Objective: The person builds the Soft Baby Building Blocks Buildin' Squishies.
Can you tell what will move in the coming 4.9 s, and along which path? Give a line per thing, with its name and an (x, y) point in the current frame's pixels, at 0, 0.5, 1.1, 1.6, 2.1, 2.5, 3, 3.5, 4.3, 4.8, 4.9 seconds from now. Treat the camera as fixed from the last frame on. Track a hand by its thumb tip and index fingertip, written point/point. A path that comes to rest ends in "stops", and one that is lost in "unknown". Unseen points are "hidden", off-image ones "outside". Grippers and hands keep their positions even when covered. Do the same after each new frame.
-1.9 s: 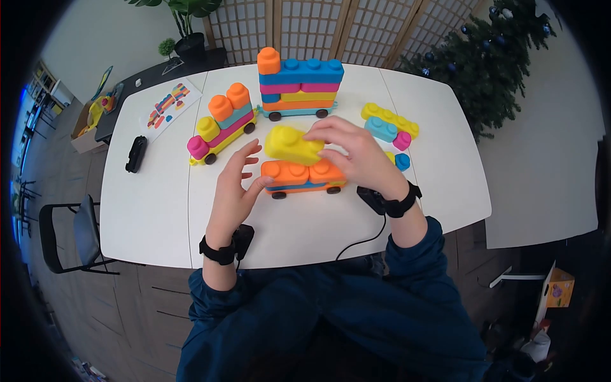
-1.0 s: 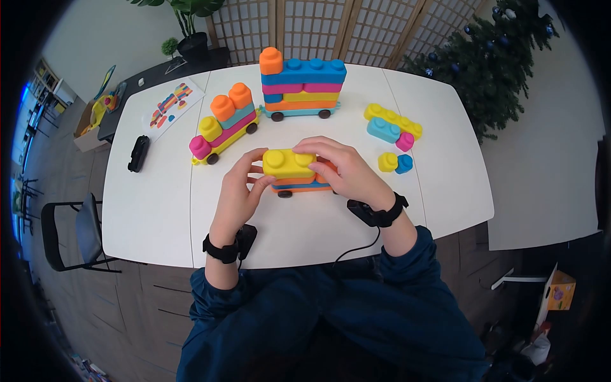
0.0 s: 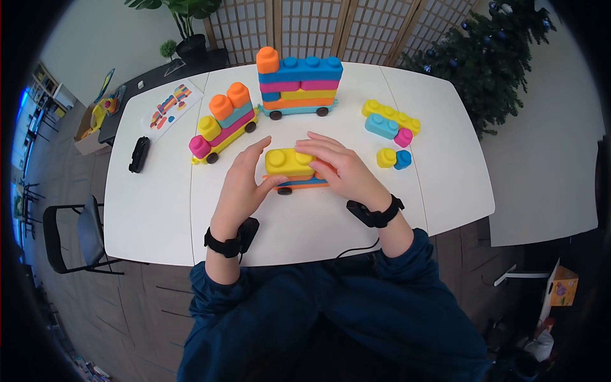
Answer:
yellow one-stud block: (386, 158) (386, 158) (357, 138) (320, 152) (323, 153) stops
blue one-stud block: (403, 159) (403, 159) (403, 159) (403, 159) (403, 159) (403, 159) (401, 157) (360, 148) (345, 151) (349, 157) (349, 157)
orange wheeled block wagon: (305, 181) (319, 176) (308, 177) stops
right hand: (317, 161)/(303, 144) (390, 162)/(394, 146) (361, 150)/(368, 134) (325, 164)/(328, 146) (326, 165)/(329, 144) (326, 165)/(328, 145) (394, 159)/(404, 140) (364, 161)/(364, 133) (350, 168)/(346, 142) (390, 127)/(394, 110) (404, 116)/(410, 107)

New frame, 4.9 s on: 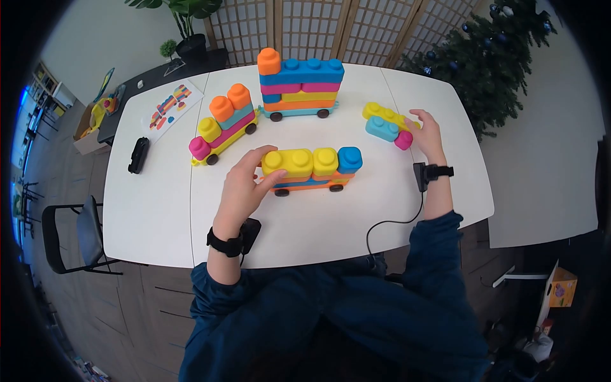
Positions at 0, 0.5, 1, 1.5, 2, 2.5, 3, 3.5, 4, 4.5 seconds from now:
long yellow four-stud block: (391, 117) (400, 107) (317, 143) (314, 153) (312, 154) (310, 154) (310, 154) (306, 161) stops
light blue two-stud block: (382, 129) (382, 129) (382, 129) (382, 129) (382, 129) (383, 128) (365, 107) (312, 145) stops
left hand: (285, 171)/(274, 147) (284, 171)/(274, 147) (267, 161)/(251, 117) (273, 163)/(266, 139) (279, 161)/(271, 137) (277, 157)/(270, 138) (280, 159)/(272, 139) (283, 162)/(272, 141) stops
right hand: (404, 119)/(410, 110) (420, 114)/(427, 113) (359, 140)/(364, 128) (348, 150)/(353, 137) (347, 150)/(351, 137) (386, 126)/(391, 114) (367, 119)/(372, 97) (315, 159)/(309, 129) (341, 146)/(337, 109) (399, 142)/(402, 127)

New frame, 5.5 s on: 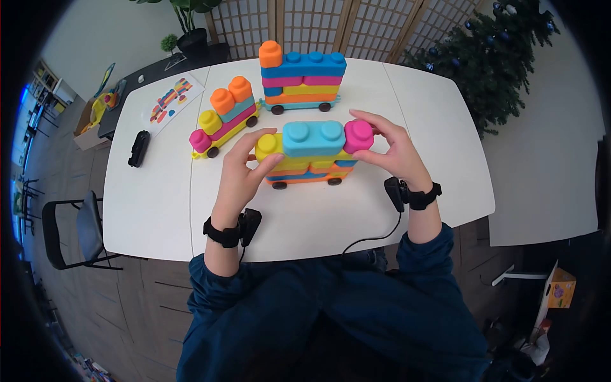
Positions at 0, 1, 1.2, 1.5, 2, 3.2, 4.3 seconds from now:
yellow two-stud block: (290, 167) (371, 110) (371, 108) (369, 107) (365, 112) stops
yellow one-stud block: (322, 165) (395, 124) stops
blue one-stud block: (345, 163) (410, 136) stops
long yellow four-stud block: (310, 155) (389, 108) stops
light blue two-stud block: (313, 138) (400, 94) stops
pink one-stud block: (358, 136) (428, 116) stops
orange wheeled block wagon: (307, 177) (379, 136) (378, 133) (376, 132) stops
left hand: (284, 154)/(272, 128) (364, 108)/(359, 77) (364, 103)/(359, 74) (362, 102)/(358, 72) (189, 172)/(178, 153) (94, 236)/(93, 233) (139, 162)/(118, 151)
right hand: (351, 155)/(351, 117) (394, 155)/(399, 139) (391, 150)/(397, 137) (389, 149)/(396, 137) (444, 170)/(449, 157) (514, 214)/(512, 210) (489, 198)/(489, 194)

